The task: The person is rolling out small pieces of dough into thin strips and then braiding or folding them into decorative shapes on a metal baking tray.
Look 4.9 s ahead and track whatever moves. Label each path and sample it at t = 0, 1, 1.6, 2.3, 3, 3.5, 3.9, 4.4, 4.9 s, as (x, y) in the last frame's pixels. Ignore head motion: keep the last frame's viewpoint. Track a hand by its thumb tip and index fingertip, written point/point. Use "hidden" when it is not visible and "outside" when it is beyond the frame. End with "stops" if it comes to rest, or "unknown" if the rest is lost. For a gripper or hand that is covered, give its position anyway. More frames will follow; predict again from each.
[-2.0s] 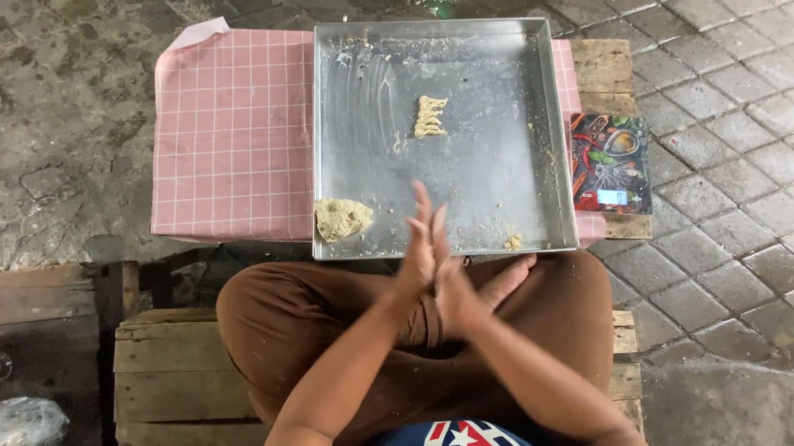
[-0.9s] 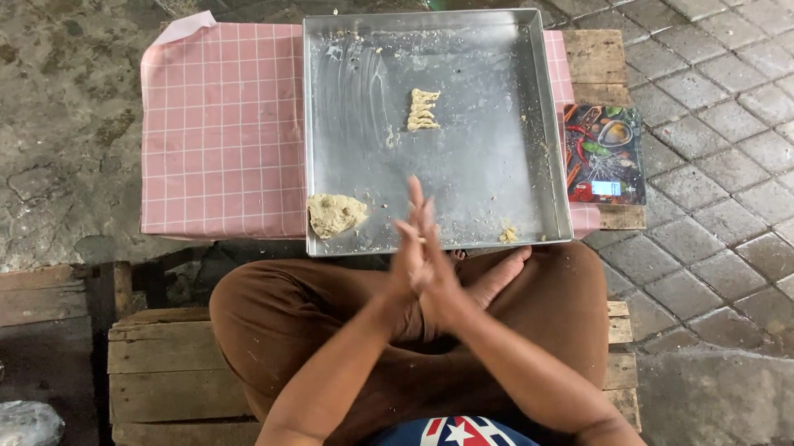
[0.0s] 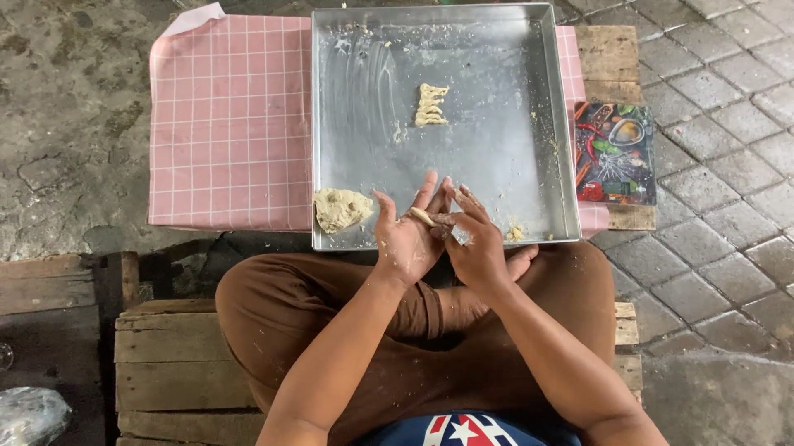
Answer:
small dough strip: (422, 217) (448, 194) (446, 189) (442, 183) stops
left hand: (369, 193)/(436, 174) (429, 196)/(435, 197) (439, 232)/(441, 194) (431, 215)/(434, 185) (432, 206)/(434, 170) (431, 193)/(436, 161) (430, 204)/(431, 171) (427, 207)/(425, 176) (424, 205)/(421, 177)
right hand: (445, 234)/(439, 214) (471, 198)/(464, 189) (451, 225)/(449, 195) (447, 209)/(450, 179) (457, 196)/(456, 168) (446, 189)/(444, 157) (440, 202)/(449, 171) (443, 207)/(455, 175) (449, 209)/(461, 175)

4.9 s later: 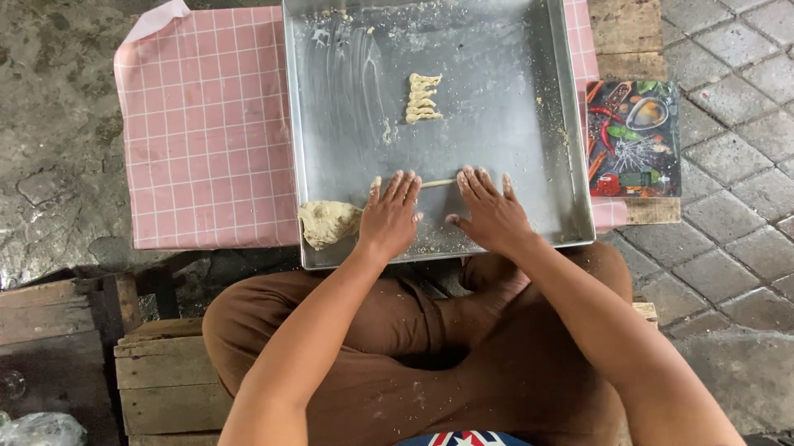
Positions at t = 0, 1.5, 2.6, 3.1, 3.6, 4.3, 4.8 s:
small dough strip: (438, 183) (442, 186) (448, 192) (429, 195) (435, 198) (445, 201) (448, 206)
left hand: (419, 213)/(415, 181) (434, 220)/(431, 183) (427, 232)/(422, 200) (421, 226)/(412, 193) (442, 232)/(435, 198) (439, 239)/(428, 203) (438, 242)/(424, 208)
right hand: (447, 217)/(459, 177) (445, 211)/(452, 176) (469, 221)/(477, 187) (439, 221)/(445, 188) (450, 229)/(449, 193) (449, 230)/(460, 194) (458, 235)/(468, 198)

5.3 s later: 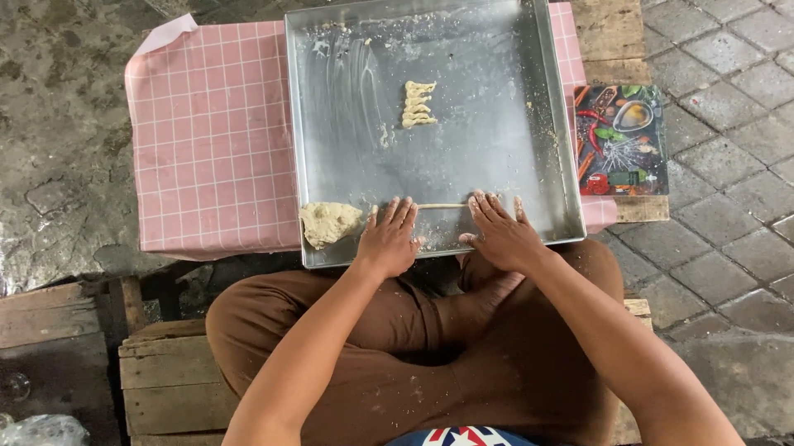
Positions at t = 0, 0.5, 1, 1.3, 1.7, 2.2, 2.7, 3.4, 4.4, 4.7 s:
small dough strip: (442, 206) (441, 204) (430, 201) (431, 200) (436, 206) (440, 206) (443, 212) (445, 210) (443, 223) (442, 224)
left hand: (418, 240)/(413, 208) (420, 231)/(410, 199) (425, 230)/(422, 198) (423, 232)/(420, 199) (426, 238)/(419, 206) (428, 242)/(415, 212) (428, 250)/(412, 223) (410, 219)/(408, 213) (435, 226)/(439, 209) (431, 223)/(436, 200)
right hand: (460, 236)/(471, 201) (456, 226)/(465, 194) (433, 230)/(437, 198) (434, 226)/(441, 194) (442, 231)/(450, 197) (458, 232)/(462, 195) (468, 239)/(475, 203) (482, 208)/(480, 198) (447, 229)/(446, 221) (450, 227)/(448, 222)

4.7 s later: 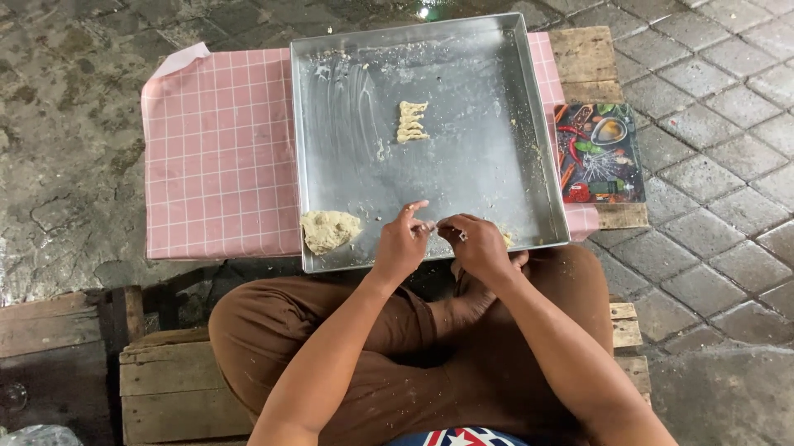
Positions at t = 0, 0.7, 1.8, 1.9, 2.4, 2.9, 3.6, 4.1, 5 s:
small dough strip: (434, 228) (440, 237) (440, 235) (439, 236) (437, 233) (437, 233) (436, 231) (425, 170) (416, 146)
left hand: (424, 227)/(429, 206) (435, 240)/(432, 233) (433, 238)/(429, 228) (433, 237)/(428, 226) (427, 234)/(423, 222) (428, 237)/(425, 225) (424, 233)/(422, 224) (408, 171)/(412, 167) (396, 149)/(400, 150)
right hand: (442, 231)/(440, 226) (449, 236)/(449, 233) (451, 228)/(455, 225) (455, 227)/(454, 234) (455, 241)/(459, 241) (453, 230)/(451, 233) (458, 242)/(460, 239) (439, 173)/(437, 168) (431, 140)/(430, 139)

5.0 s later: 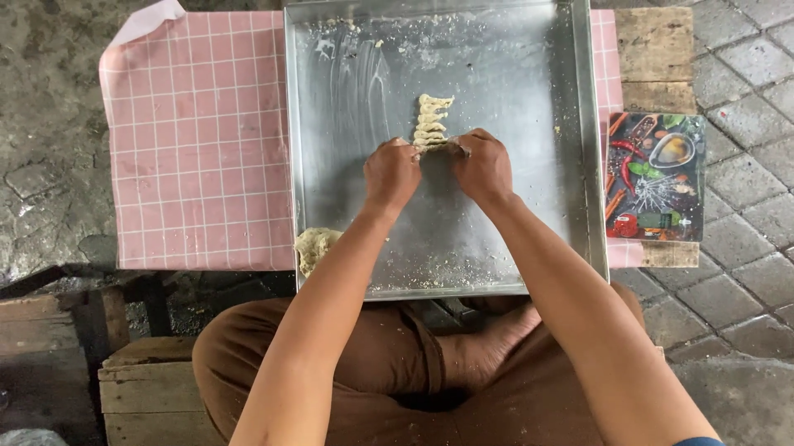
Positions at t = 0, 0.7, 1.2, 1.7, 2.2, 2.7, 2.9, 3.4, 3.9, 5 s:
left hand: (412, 155)/(417, 154) (359, 253)/(345, 216) (361, 255)/(346, 222) (365, 253)/(352, 222) (364, 257)/(350, 225) (364, 258)/(350, 226) (364, 258)/(350, 226) (364, 257)/(349, 226) (363, 258)/(357, 231) (431, 295)/(438, 293)
right hand: (456, 148)/(454, 146) (467, 273)/(461, 272) (451, 287)/(459, 308) (454, 311)/(442, 317) (455, 314)/(450, 315) (445, 320)/(446, 315) (446, 313)/(447, 316) (469, 297)/(461, 299) (461, 304)/(446, 275) (421, 360)/(427, 293)

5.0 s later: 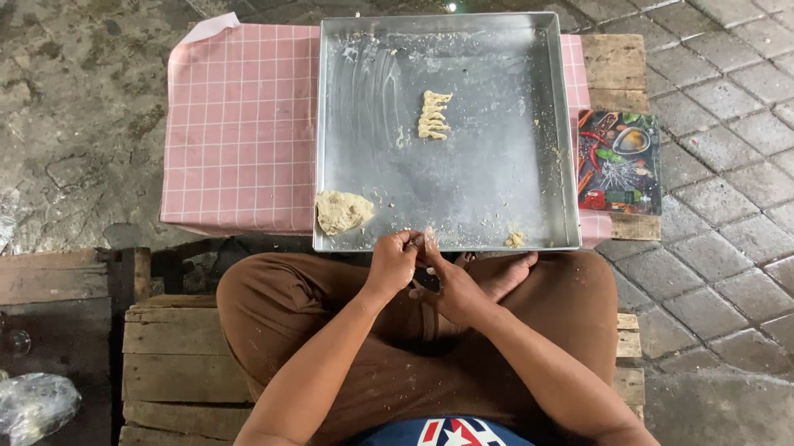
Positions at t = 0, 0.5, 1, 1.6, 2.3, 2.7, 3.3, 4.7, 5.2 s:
left hand: (426, 236)/(432, 239) (429, 241)/(429, 240) (432, 235)/(438, 233) (421, 243)/(424, 240) (428, 234)/(432, 243) (424, 237)/(424, 249) (438, 254)/(423, 229) (444, 263)/(446, 268) (428, 260)/(429, 273)
right hand: (415, 294)/(423, 236) (429, 288)/(424, 251) (431, 279)/(431, 237) (437, 278)/(431, 241) (434, 279)/(428, 243) (431, 284)/(426, 240) (507, 218)/(442, 215) (516, 229)/(441, 220) (480, 264)/(430, 236)

